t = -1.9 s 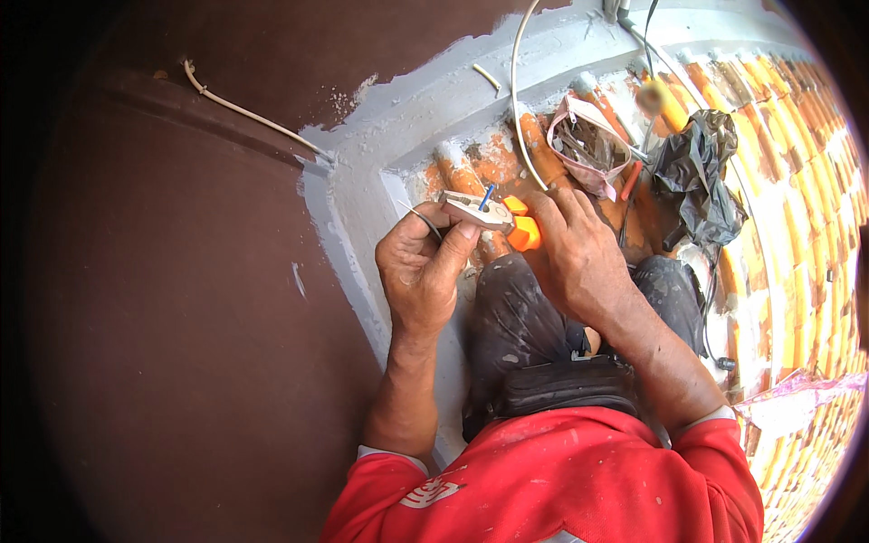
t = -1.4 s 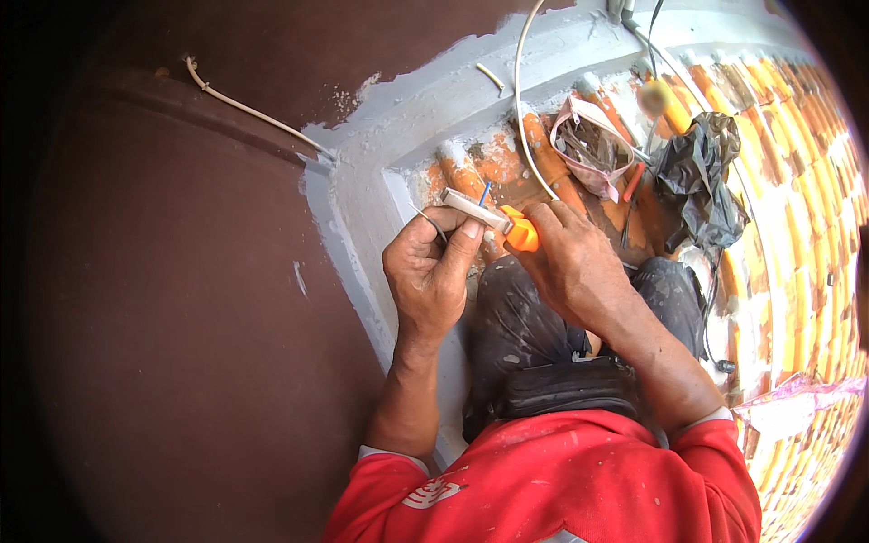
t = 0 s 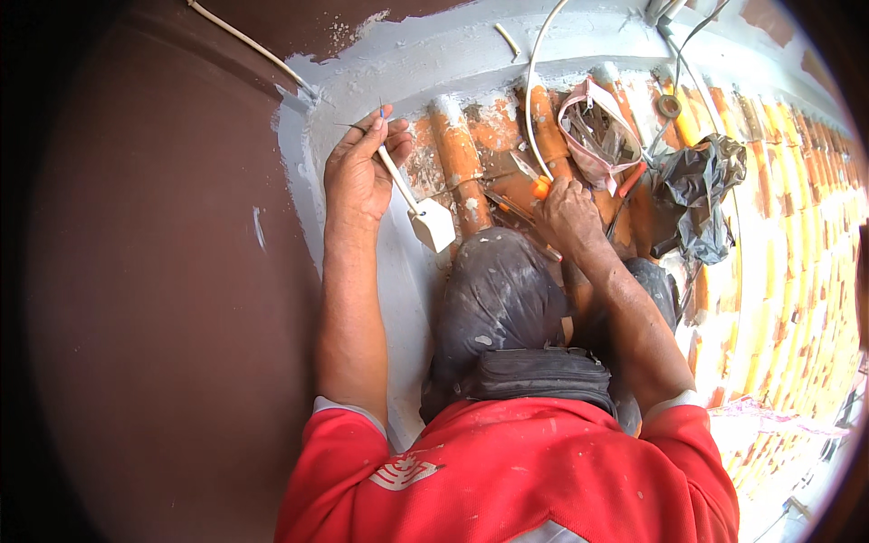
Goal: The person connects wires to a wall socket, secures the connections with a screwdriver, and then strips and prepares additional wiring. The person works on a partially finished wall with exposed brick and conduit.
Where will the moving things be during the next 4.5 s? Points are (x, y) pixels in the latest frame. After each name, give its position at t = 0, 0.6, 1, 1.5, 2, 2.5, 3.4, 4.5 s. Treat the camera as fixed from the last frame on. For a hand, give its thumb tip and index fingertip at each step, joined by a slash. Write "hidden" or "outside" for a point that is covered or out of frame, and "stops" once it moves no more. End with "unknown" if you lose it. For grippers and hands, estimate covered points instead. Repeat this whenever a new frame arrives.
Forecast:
orange-handled pliers: (539, 185) (502, 185) (490, 197) stops
white socket box with short cable: (432, 224) (439, 201) (451, 204) (436, 198) (425, 192) stops
orange utility knife: (515, 210) (515, 210) (515, 210) (515, 180) (438, 107) (285, 52) (245, 1) (254, 3)
left hand: (380, 122)/(388, 112) (423, 107)/(430, 116) (431, 119)/(420, 133) (410, 114)/(406, 127) (391, 116)/(387, 126) (386, 120)/(383, 129) (401, 116)/(399, 126) (400, 114)/(399, 125)
right hand: (542, 199)/(560, 193) (515, 209)/(524, 194) (515, 220)/(519, 214) (504, 180)/(503, 177) (387, 104)/(405, 89) (270, 52)/(283, 40) (219, 21)/(236, 13) (227, 23)/(243, 15)

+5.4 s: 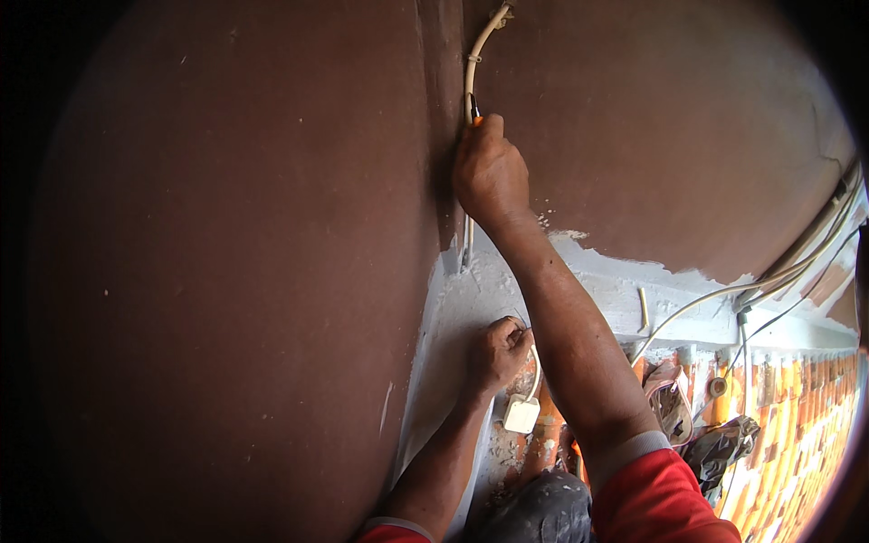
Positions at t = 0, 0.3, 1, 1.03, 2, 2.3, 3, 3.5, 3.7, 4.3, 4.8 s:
orange utility knife: (478, 124) (476, 123) (477, 144) (476, 142) (480, 125) (481, 125) (475, 124) (473, 130) (475, 132) (475, 146) (473, 170)
right hand: (468, 133)/(480, 139) (467, 131)/(479, 139) (470, 153)/(480, 158) (471, 153)/(481, 157) (471, 134)/(484, 142) (469, 131)/(485, 139) (469, 133)/(481, 141) (467, 137)/(479, 146) (468, 142)/(481, 148) (470, 157)/(480, 162) (465, 177)/(478, 181)

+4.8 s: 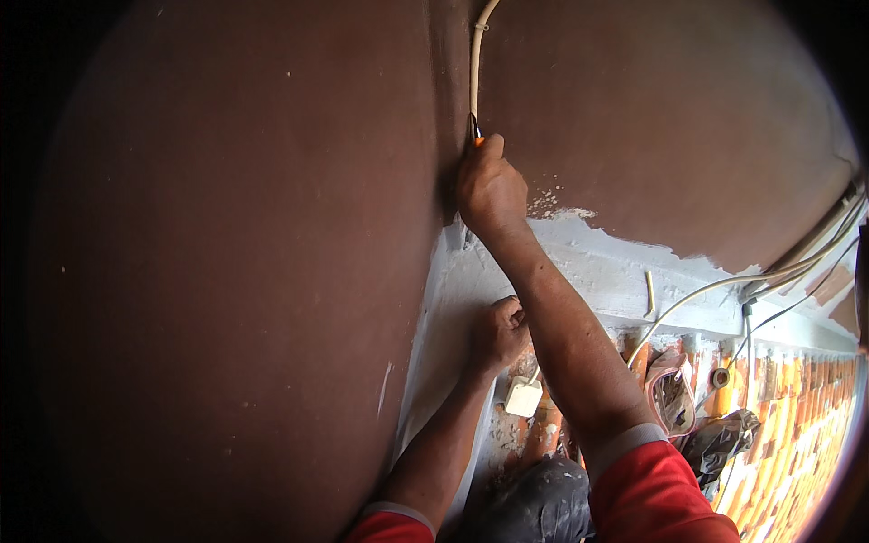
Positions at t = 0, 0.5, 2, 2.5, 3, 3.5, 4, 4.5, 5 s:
orange utility knife: (479, 143) (491, 114) (476, 138) (484, 159) (487, 174) (506, 111) (513, 106) (512, 93) (519, 88)
left hand: (538, 309)/(528, 311) (538, 310)/(529, 318) (534, 311)/(526, 316) (538, 312)/(529, 311) (539, 314)/(526, 311) (517, 296)/(506, 287) (476, 154)/(478, 127) (477, 154)/(484, 133) (488, 137)/(485, 130)
right hand: (471, 150)/(485, 154) (481, 127)/(494, 129) (475, 152)/(486, 153) (474, 171)/(488, 171) (475, 187)/(490, 187) (477, 113)/(500, 109) (486, 115)/(494, 105) (479, 99)/(483, 90) (482, 91)/(490, 92)

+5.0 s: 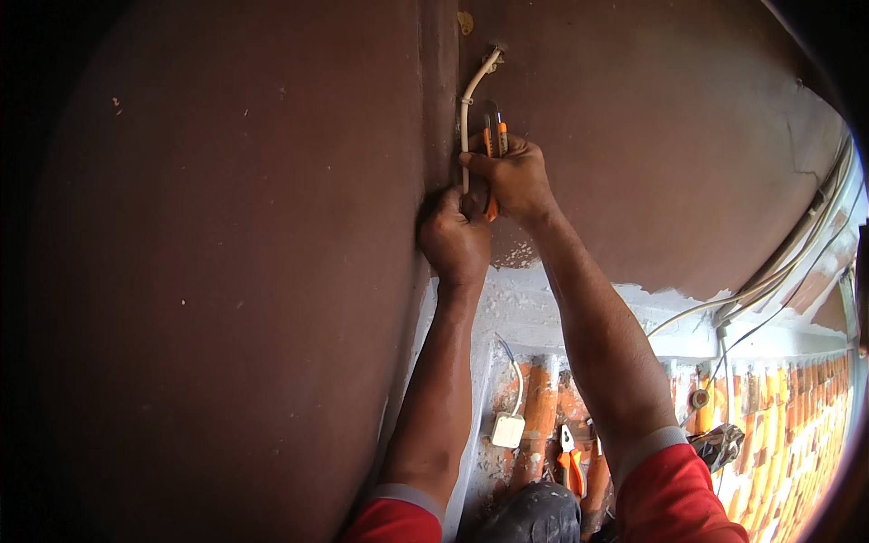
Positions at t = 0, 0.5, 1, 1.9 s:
orange utility knife: (494, 153) (498, 138) (491, 136) (511, 188)
right hand: (462, 157)/(470, 157) (468, 136)/(463, 132) (460, 129)/(463, 137) (484, 180)/(489, 182)

